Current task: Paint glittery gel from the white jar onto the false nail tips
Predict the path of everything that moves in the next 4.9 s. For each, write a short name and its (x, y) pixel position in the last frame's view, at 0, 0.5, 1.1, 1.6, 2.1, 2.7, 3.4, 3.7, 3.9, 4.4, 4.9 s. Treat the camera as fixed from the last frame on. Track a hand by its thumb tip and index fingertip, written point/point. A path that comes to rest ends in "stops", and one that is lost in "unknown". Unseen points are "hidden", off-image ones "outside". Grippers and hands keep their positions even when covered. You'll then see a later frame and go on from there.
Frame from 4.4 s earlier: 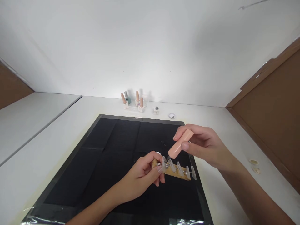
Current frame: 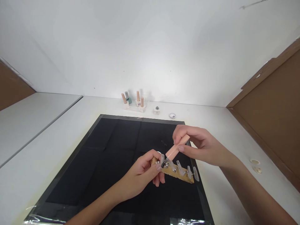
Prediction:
peach-capped nail polish brush: (177, 149) (178, 151) (179, 154) (180, 155) (180, 155) (179, 155) (180, 147) (179, 156) (181, 150) (180, 153) (179, 154)
gold stand with clear false nail tips: (173, 171) (173, 172) (174, 174) (175, 176) (176, 178) (176, 178) (176, 180) (176, 178) (176, 179) (176, 178) (181, 186)
left hand: (163, 162)/(162, 168) (164, 164)/(163, 170) (165, 167)/(164, 172) (165, 170)/(165, 174) (166, 172)/(167, 175) (168, 172)/(167, 176) (167, 174)/(166, 176) (168, 172)/(168, 176) (166, 172)/(166, 175) (166, 167)/(165, 172) (163, 166)/(163, 174)
right hand: (177, 146)/(177, 148) (179, 148)/(179, 151) (178, 152)/(179, 156) (179, 151)/(180, 155) (179, 151)/(181, 155) (179, 152)/(180, 156) (179, 144)/(181, 148) (179, 152)/(180, 156) (179, 148)/(180, 150) (179, 149)/(180, 154) (179, 150)/(179, 154)

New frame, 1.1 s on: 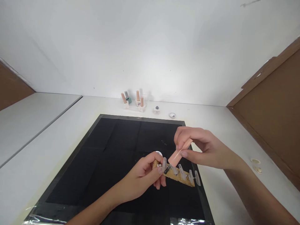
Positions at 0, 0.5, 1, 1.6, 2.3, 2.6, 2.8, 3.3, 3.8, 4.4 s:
peach-capped nail polish brush: (180, 153) (181, 154) (181, 154) (180, 154) (181, 147) (180, 155) (181, 149) (180, 152) (180, 154) (178, 151)
gold stand with clear false nail tips: (175, 174) (176, 175) (176, 177) (177, 177) (177, 179) (177, 178) (176, 179) (176, 178) (181, 186) (184, 191)
left hand: (165, 167)/(164, 172) (166, 170)/(166, 174) (167, 172)/(167, 175) (168, 172)/(168, 175) (167, 174)/(167, 176) (169, 172)/(168, 176) (167, 172)/(167, 174) (166, 167)/(166, 172) (163, 166)/(164, 174) (163, 168)/(164, 173)
right hand: (179, 151)/(180, 155) (179, 151)/(181, 154) (180, 150)/(182, 154) (180, 151)/(181, 155) (180, 144)/(182, 147) (180, 152)/(181, 156) (180, 147)/(181, 150) (180, 149)/(181, 153) stops

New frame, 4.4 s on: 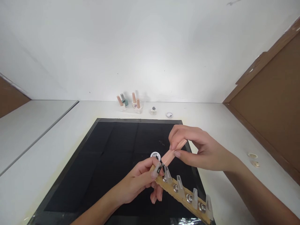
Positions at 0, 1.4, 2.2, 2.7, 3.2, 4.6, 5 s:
peach-capped nail polish brush: (172, 154) (164, 149) (173, 144) (178, 163) (179, 161) (179, 154) (178, 154)
gold stand with clear false nail tips: (181, 194) (179, 211) (183, 204) (180, 197) (180, 198) (179, 201) (179, 201)
left hand: (159, 171)/(161, 177) (176, 199)/(173, 203) (165, 183)/(166, 189) (163, 178)/(164, 183) (162, 179)/(164, 183) stops
right hand: (175, 151)/(174, 156) (167, 151)/(165, 155) (175, 145)/(171, 150) (181, 161)/(177, 168) (181, 160)/(178, 165) (181, 153)/(177, 161) (181, 155)/(178, 161)

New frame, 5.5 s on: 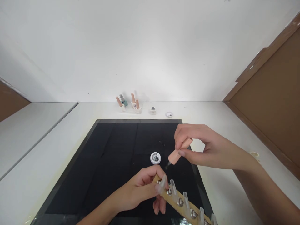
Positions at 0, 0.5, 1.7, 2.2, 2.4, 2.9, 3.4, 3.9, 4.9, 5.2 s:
peach-capped nail polish brush: (179, 152) (181, 164) (181, 166) (180, 166) (180, 162) (180, 166) (180, 165) (179, 170) stops
gold stand with clear false nail tips: (181, 203) (181, 205) (182, 209) (182, 208) (182, 209) (181, 209) (182, 208) stops
left hand: (164, 185)/(164, 189) (170, 195)/(166, 197) (175, 200)/(170, 201) (175, 199)/(170, 202) (175, 200)/(171, 204) (174, 201)/(169, 204) (171, 199)/(169, 201) (172, 200)/(169, 202) (175, 199)/(170, 204) (178, 199)/(171, 205)
right hand: (181, 152)/(181, 156) (183, 162)/(183, 169) (175, 162)/(181, 168) (173, 162)/(179, 166) (173, 159)/(181, 164) (173, 161)/(181, 167) (172, 161)/(180, 167) (173, 164)/(180, 170) (171, 167)/(179, 173) (172, 167)/(179, 171)

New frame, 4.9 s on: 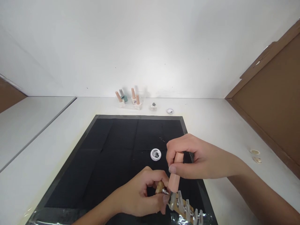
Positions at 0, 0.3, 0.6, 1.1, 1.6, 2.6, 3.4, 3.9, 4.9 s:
peach-capped nail polish brush: (176, 173) (176, 173) (176, 173) (177, 168) (178, 167) (175, 158) (175, 159) (176, 159) (173, 162)
gold stand with clear false nail tips: (180, 207) (180, 207) (180, 207) (179, 207) (179, 209) (173, 205) stops
left hand: (172, 199)/(167, 204) (174, 199)/(167, 205) (171, 198)/(166, 203) (171, 200)/(166, 202) (170, 201)/(167, 203) (157, 176)/(159, 184) stops
right hand: (169, 168)/(177, 173) (169, 168)/(177, 172) (169, 167)/(176, 172) (170, 163)/(176, 170) (169, 161)/(178, 168) (173, 154)/(173, 158) (173, 154)/(176, 160) (172, 154)/(176, 161) (171, 157)/(173, 163)

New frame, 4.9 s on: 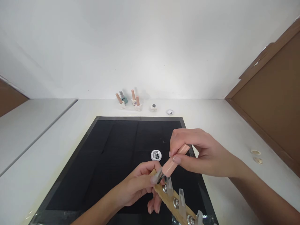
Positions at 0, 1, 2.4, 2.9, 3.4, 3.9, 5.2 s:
peach-capped nail polish brush: (175, 162) (179, 156) (178, 155) (175, 161) (174, 165) (184, 151) (184, 140)
gold stand with clear false nail tips: (176, 204) (175, 206) (175, 206) (177, 205) (179, 208) (180, 202) (179, 191)
left hand: (159, 176)/(161, 183) (158, 176)/(161, 185) (158, 178)/(160, 185) (160, 177)/(163, 185) (165, 183)/(166, 189) (164, 187)/(163, 191) (161, 195)/(171, 182)
right hand: (173, 156)/(175, 162) (176, 151)/(181, 160) (175, 149)/(181, 159) (172, 156)/(174, 162) (170, 159)/(174, 164) (181, 142)/(185, 153) (181, 132)/(182, 142)

